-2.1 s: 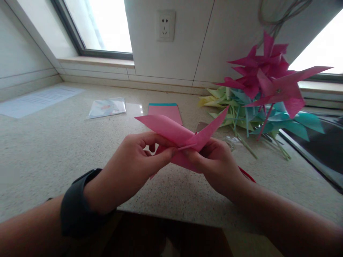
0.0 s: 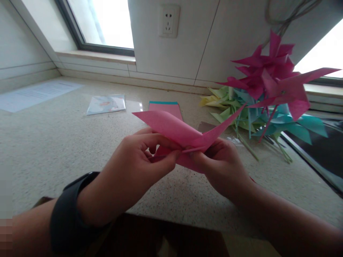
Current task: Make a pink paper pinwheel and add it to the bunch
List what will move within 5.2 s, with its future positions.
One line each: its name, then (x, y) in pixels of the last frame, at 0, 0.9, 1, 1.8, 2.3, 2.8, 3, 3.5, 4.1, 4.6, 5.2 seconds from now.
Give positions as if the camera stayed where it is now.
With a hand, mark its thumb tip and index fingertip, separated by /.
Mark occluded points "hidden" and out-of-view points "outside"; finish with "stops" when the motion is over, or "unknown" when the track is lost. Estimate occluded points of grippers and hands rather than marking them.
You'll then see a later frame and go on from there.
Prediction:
left hand: (178, 154)/(184, 148) (176, 154)/(183, 148) (176, 154)/(183, 147) (175, 152)/(183, 145) (176, 153)/(185, 147) (176, 156)/(186, 149) (178, 156)/(185, 156) (177, 156)/(185, 155) (176, 155)/(185, 154) (177, 152)/(185, 150) (176, 157)/(184, 152)
right hand: (182, 152)/(183, 154) (181, 154)/(184, 156) (181, 155)/(185, 157) (183, 163)/(186, 158) (183, 157)/(186, 160) (185, 162)/(187, 164) (185, 160)/(188, 164) (182, 159)/(190, 164) (180, 156)/(189, 165) (182, 153)/(187, 165) (183, 158)/(184, 159)

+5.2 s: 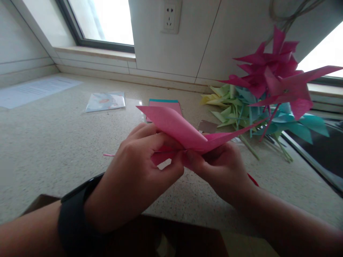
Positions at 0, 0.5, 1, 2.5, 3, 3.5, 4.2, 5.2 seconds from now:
pink paper pinwheel on a stick: (188, 139) (187, 141) (188, 142) (189, 139) (191, 137) (190, 136) (181, 143) (182, 146)
left hand: (177, 155)/(185, 150) (177, 156)/(186, 149) (175, 156)/(186, 149) (178, 154)/(182, 157) (179, 151)/(182, 155) (166, 148)/(168, 132) (173, 155)/(202, 141) (179, 159)/(195, 151)
right hand: (183, 156)/(185, 157) (185, 158)/(183, 156) (185, 158)/(182, 155) (185, 154)/(192, 161) unknown

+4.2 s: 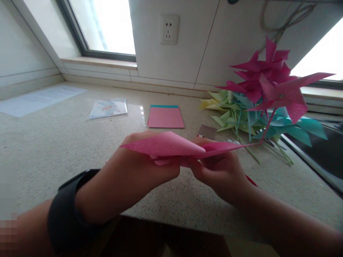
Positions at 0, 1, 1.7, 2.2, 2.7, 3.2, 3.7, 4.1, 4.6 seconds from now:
pink paper pinwheel on a stick: (182, 148) (183, 151) (179, 148) (179, 151) (180, 151) (187, 137) (191, 129) (182, 116) (186, 121)
left hand: (175, 161)/(201, 147) (180, 164)/(195, 156) (181, 157)/(183, 148) (180, 159)/(184, 153) (182, 158)/(183, 152) (167, 148)/(167, 147) (170, 144)/(169, 142) (170, 139)/(171, 141) (176, 148)/(176, 144)
right hand: (187, 164)/(182, 158) (186, 164)/(186, 162) (184, 157)/(180, 146) (180, 161)/(180, 148) (181, 160)/(180, 148) (192, 136)/(192, 130) (210, 120)/(204, 119) (204, 124)/(197, 118) (200, 128)/(196, 133)

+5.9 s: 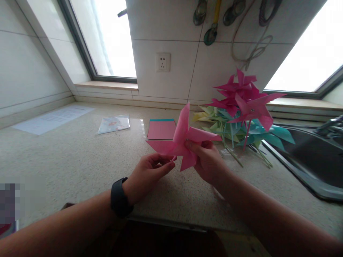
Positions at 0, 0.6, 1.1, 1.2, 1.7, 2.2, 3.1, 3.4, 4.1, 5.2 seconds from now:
pink paper pinwheel on a stick: (182, 142) (185, 143) (190, 139) (188, 138) (178, 130) (168, 132) (165, 142) (170, 141) stops
left hand: (176, 163)/(175, 159) (176, 167)/(178, 161) (179, 170)/(180, 167) (178, 168)/(180, 168) (176, 165)/(176, 164) (177, 170)/(174, 169) (179, 185)/(179, 175) (180, 184)/(180, 178) (136, 128)/(147, 133) (161, 128)/(160, 142)
right hand: (185, 141)/(187, 138) (187, 146)/(189, 142) (190, 140)/(192, 137) (190, 138)/(192, 135) (211, 122)/(211, 126) (198, 190)/(200, 195) (179, 205)/(174, 200) (180, 205)/(176, 200) (183, 205)/(180, 202) (183, 205)/(179, 203)

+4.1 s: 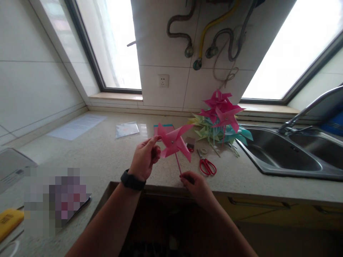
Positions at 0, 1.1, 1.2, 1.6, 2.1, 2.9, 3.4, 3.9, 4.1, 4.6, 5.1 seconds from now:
pink paper pinwheel on a stick: (173, 141) (174, 142) (174, 142) (173, 141) (173, 141) (175, 141) (177, 139) (178, 140) (175, 138) (176, 138) (181, 137)
left hand: (158, 136)/(162, 138) (169, 135)/(168, 142) (168, 135)/(168, 142) (167, 134)/(167, 141) (169, 134)/(166, 140) (152, 130)/(155, 133) (151, 147)/(153, 152) (157, 162)/(157, 166) (158, 164)/(157, 168) stops

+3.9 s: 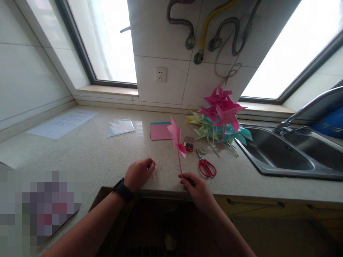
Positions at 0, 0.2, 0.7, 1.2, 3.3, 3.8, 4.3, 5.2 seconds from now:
pink paper pinwheel on a stick: (177, 140) (174, 138) (175, 139) (180, 138) (227, 115) (227, 117) stops
left hand: (154, 163)/(154, 168) (155, 166)/(154, 170) (156, 168)/(154, 172) (157, 168)/(155, 172) (157, 168)/(154, 172) (157, 167)/(154, 172) (157, 167)/(155, 172) (160, 174)/(161, 175)
right hand: (182, 180)/(178, 177) (182, 179)/(178, 178) (182, 178)/(179, 179) (182, 179)/(180, 178) (224, 126)/(226, 125) unknown

